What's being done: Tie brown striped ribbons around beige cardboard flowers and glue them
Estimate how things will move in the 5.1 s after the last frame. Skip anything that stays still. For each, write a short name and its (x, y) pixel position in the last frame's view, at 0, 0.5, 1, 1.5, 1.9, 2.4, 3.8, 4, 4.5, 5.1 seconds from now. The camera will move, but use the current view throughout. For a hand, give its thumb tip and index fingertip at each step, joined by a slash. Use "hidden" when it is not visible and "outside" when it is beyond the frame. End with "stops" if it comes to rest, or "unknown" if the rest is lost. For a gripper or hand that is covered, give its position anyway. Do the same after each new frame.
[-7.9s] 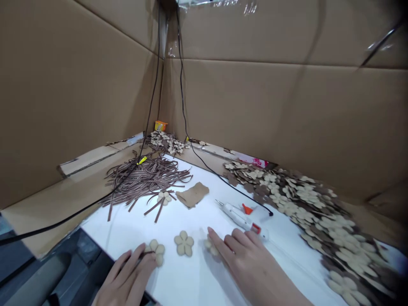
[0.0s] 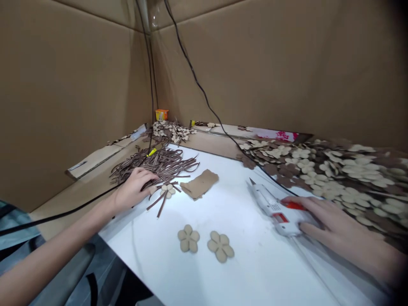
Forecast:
white glue gun with orange trigger: (279, 212) (261, 195) stops
brown striped ribbon: hidden (158, 198) (168, 162) (208, 240) (204, 262) (210, 246) (221, 236) (218, 229) (218, 233) (218, 243)
left hand: (155, 186)/(160, 179) (173, 183)/(174, 185) (163, 160)/(164, 161) (192, 219)/(197, 225) (207, 239)/(207, 222) (207, 228)/(222, 248) (213, 230)/(220, 225) (219, 237)/(226, 231) (225, 233)/(226, 248) (219, 231)/(232, 237)
right hand: (296, 215)/(282, 201) (319, 209)/(289, 190) (313, 188)/(320, 190) (246, 205)/(241, 200) (203, 242)/(210, 227) (214, 232)/(222, 231) (222, 237)/(224, 230) (222, 237)/(225, 230) (222, 227)/(220, 229) (220, 225)/(225, 229)

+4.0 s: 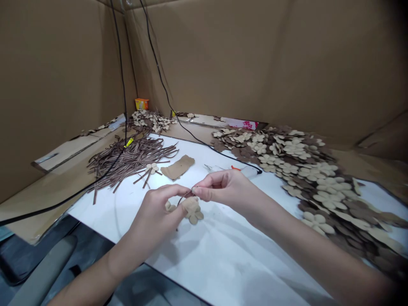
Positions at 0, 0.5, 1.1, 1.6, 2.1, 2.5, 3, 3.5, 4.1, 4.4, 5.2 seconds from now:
brown striped ribbon: (189, 194) (189, 195) (189, 204) (187, 207) (184, 212) (186, 210) (191, 213) (193, 209) (195, 211) (191, 210) (180, 202)
left hand: (190, 200)/(196, 195) (194, 195)/(195, 205) (189, 194)/(201, 199) (192, 196)/(203, 203) (197, 199)/(198, 207) (195, 196)/(200, 202) (198, 197)/(201, 207) (196, 194)/(202, 207) (199, 192)/(201, 204) (201, 191)/(197, 202) (188, 197)/(182, 205)
right hand: (191, 197)/(195, 193) (190, 188)/(191, 194) (190, 189)/(195, 194) (192, 198)/(198, 199) (191, 193)/(191, 196) (191, 194)/(194, 197) (191, 196)/(193, 197) (192, 198)/(195, 196) (193, 197)/(194, 195) (193, 195)/(194, 196) (192, 190)/(187, 192)

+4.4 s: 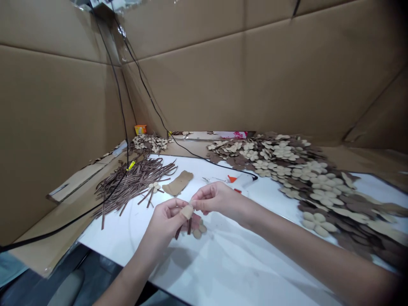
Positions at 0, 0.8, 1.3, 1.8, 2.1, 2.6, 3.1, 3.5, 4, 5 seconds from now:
beige cardboard flower: (198, 228) (198, 228) (200, 228) (196, 228) (204, 236) stops
brown striped ribbon: (189, 222) (179, 215) (193, 223) (184, 228) (183, 233) (201, 235) (206, 240) (202, 237) (203, 234) (204, 238)
left hand: (195, 202)/(194, 214) (186, 210)/(182, 218) (200, 225)/(196, 229) (189, 228)/(183, 235) (185, 232)/(180, 242) (202, 237)/(203, 242) (208, 239)/(207, 245) (206, 230)/(203, 245) (204, 234)/(202, 243) (198, 235)/(198, 246)
right hand: (189, 207)/(191, 208) (187, 203)/(185, 206) (198, 221)/(200, 227) (206, 225)/(192, 219) (202, 240)/(214, 241) (205, 233)/(208, 242) (207, 239)/(212, 243) (205, 234)/(211, 244) (205, 233)/(209, 240) (208, 234)/(209, 242)

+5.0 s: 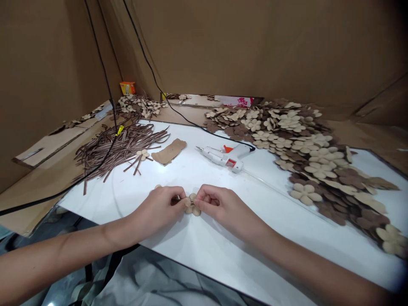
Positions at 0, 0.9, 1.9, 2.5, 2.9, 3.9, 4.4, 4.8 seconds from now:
beige cardboard flower: (193, 205) (193, 204) (192, 203) (196, 204) (200, 193) (96, 134) (99, 139) (117, 156)
brown striped ribbon: (191, 204) (191, 203) hidden hidden (195, 189) hidden hidden hidden
left hand: (186, 201)/(185, 211) (188, 201)/(179, 208) (187, 200)/(182, 208) (190, 201)/(192, 190) (204, 197)/(199, 196) (101, 138)/(103, 140) (100, 137)/(104, 143) (109, 156)/(118, 157)
right hand: (196, 201)/(197, 207) (200, 203)/(202, 205) (199, 203)/(196, 193) (205, 206)/(202, 207) (211, 198)/(208, 196) (170, 165)/(168, 165) (125, 149)/(127, 145) (123, 145)/(125, 146)

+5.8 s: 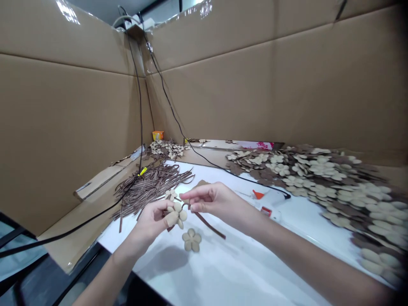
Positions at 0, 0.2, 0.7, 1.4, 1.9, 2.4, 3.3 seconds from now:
beige cardboard flower: (178, 215) (182, 220) (184, 221) (171, 224) (185, 215) (188, 217) (192, 228)
brown striped ribbon: (201, 218) (198, 216) (192, 221) (192, 217) (196, 219) (200, 221) (192, 235)
left hand: (182, 215)/(182, 219) (184, 221)/(187, 224) (186, 226)/(192, 217) (176, 225)/(174, 235) (185, 214)/(188, 218) (191, 216)/(193, 222) (197, 224)/(195, 228)
right hand: (188, 209)/(180, 200) (187, 208)/(184, 207) (187, 199)/(192, 215) (192, 197)/(189, 209) (194, 196)/(195, 209) (194, 196)/(199, 209) (189, 201)/(189, 209)

